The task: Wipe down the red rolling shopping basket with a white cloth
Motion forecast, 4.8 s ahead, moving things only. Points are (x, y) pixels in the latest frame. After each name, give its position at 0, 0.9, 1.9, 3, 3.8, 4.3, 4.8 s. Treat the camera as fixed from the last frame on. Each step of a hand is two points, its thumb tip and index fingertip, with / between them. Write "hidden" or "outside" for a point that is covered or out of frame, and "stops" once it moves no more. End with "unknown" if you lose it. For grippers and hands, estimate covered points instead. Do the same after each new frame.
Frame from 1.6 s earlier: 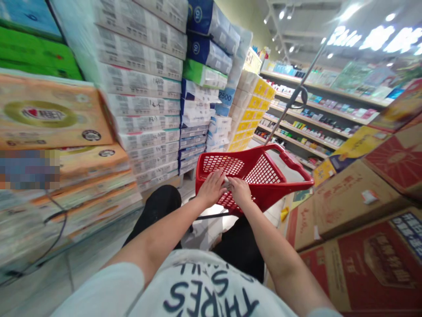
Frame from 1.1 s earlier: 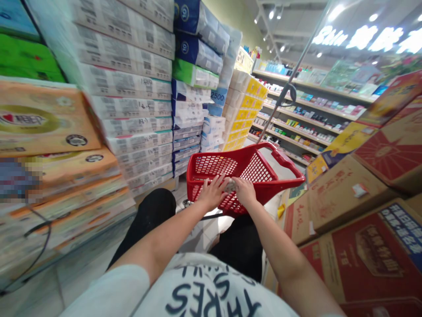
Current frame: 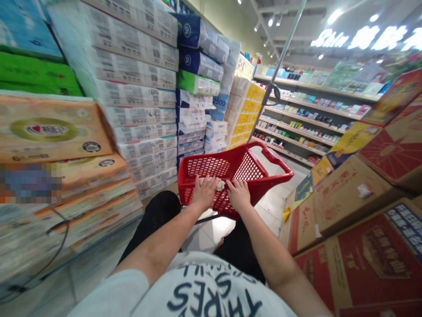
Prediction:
white cloth: (217, 184) (211, 187) (205, 187) (212, 188) (216, 191) (221, 193) (222, 192)
red rolling shopping basket: (229, 179) (227, 178) (229, 180) (244, 181) stops
left hand: (215, 190)/(220, 179) (213, 195)/(212, 181) (208, 194)/(207, 184) (215, 194)/(213, 183) (219, 196)/(219, 185) (222, 197)/(222, 187) (225, 197)/(224, 185)
right hand: (229, 191)/(227, 181) (220, 193)/(226, 181) (224, 196)/(226, 184) (240, 197)/(239, 185) (235, 200)/(236, 186) stops

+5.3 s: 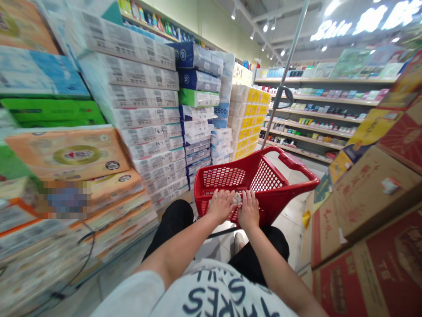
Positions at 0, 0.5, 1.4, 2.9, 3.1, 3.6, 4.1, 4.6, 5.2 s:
white cloth: (235, 199) (225, 198) (231, 199) (236, 194) (239, 204) (239, 187) (238, 191) (238, 193) (233, 191)
left hand: (235, 204)/(233, 192) (228, 201)/(225, 187) (224, 204)/(220, 192) stops
right hand: (242, 204)/(244, 192) (225, 203)/(222, 192) (235, 194)/(234, 194) (241, 201)/(235, 188) (243, 197)/(234, 187) (244, 184)/(240, 182) (242, 191)/(238, 186) (240, 184)/(236, 182) (240, 196)/(235, 186)

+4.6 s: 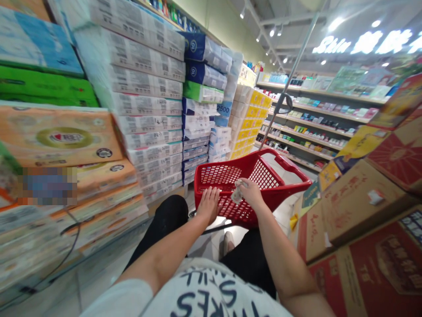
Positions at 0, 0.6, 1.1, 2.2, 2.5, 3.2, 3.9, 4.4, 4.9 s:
white cloth: (237, 194) (230, 191) (225, 192) (226, 191) (229, 192) (234, 192) (241, 191) (238, 191) (225, 192)
right hand: (239, 185)/(235, 182) (238, 196)/(234, 186) (231, 197)/(226, 190) (232, 197)/(227, 189) (237, 197)/(231, 190) (239, 196)/(235, 190) (249, 197)/(243, 189) (243, 196)/(239, 190) (235, 199)/(228, 190)

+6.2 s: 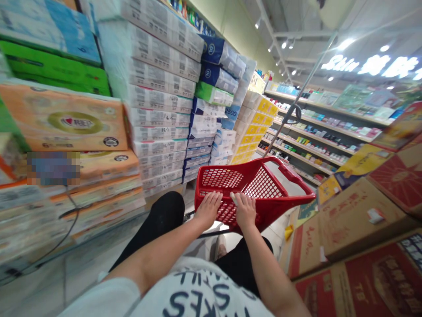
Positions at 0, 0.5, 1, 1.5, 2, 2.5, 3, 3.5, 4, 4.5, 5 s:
white cloth: (233, 196) (245, 198) (224, 195) (242, 198) (246, 196) (227, 196) (254, 198) (228, 196) (237, 197) (256, 199) (223, 198)
right hand: (240, 203)/(234, 194) (248, 200)/(244, 198) (229, 202)/(224, 194) (248, 203)/(242, 196) (252, 202)/(246, 194) (230, 203)/(226, 194) (260, 205)/(254, 196) (236, 205)/(230, 194) (246, 205)/(239, 195) (259, 205)/(255, 196) (229, 205)/(224, 195)

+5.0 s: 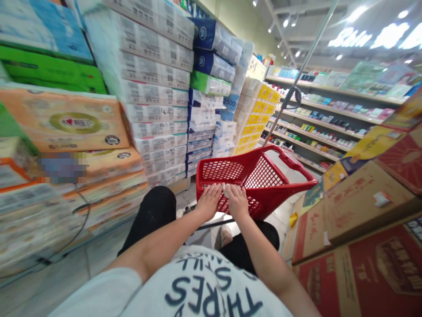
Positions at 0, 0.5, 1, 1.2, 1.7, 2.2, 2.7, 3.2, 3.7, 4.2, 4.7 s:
white cloth: (225, 188) (245, 189) (225, 189) (224, 189) (258, 190) (226, 189) (259, 190) (227, 188) (236, 189) (242, 189) (235, 187)
right hand: (231, 195)/(226, 186) (251, 194)/(246, 186) (227, 194)/(224, 186) (232, 195)/(227, 186) (261, 194)/(258, 186) (230, 195)/(227, 187) (265, 195)/(260, 187) (231, 198)/(230, 186) (242, 197)/(238, 188) (244, 195)/(240, 187) (243, 194)/(237, 184)

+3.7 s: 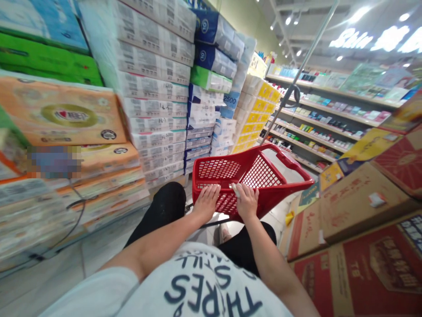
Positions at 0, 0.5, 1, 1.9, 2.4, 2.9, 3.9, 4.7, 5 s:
white cloth: (235, 188) (240, 188) (233, 185) (247, 183) (269, 182) (266, 183) (227, 185) (227, 183) (242, 183)
left hand: (215, 202)/(219, 188) (221, 202)/(225, 187) (216, 200)/(220, 184) (229, 199)/(234, 185) (235, 199)/(241, 185) (240, 198)/(246, 184) (220, 193)/(226, 181) stops
right hand: (241, 196)/(236, 186) (242, 194)/(239, 185) (241, 192)/(236, 182) (255, 189)/(249, 178) (269, 188)/(263, 179) (275, 189)/(268, 179) (231, 190)/(227, 180) (233, 188)/(228, 181) (246, 186)/(241, 182)

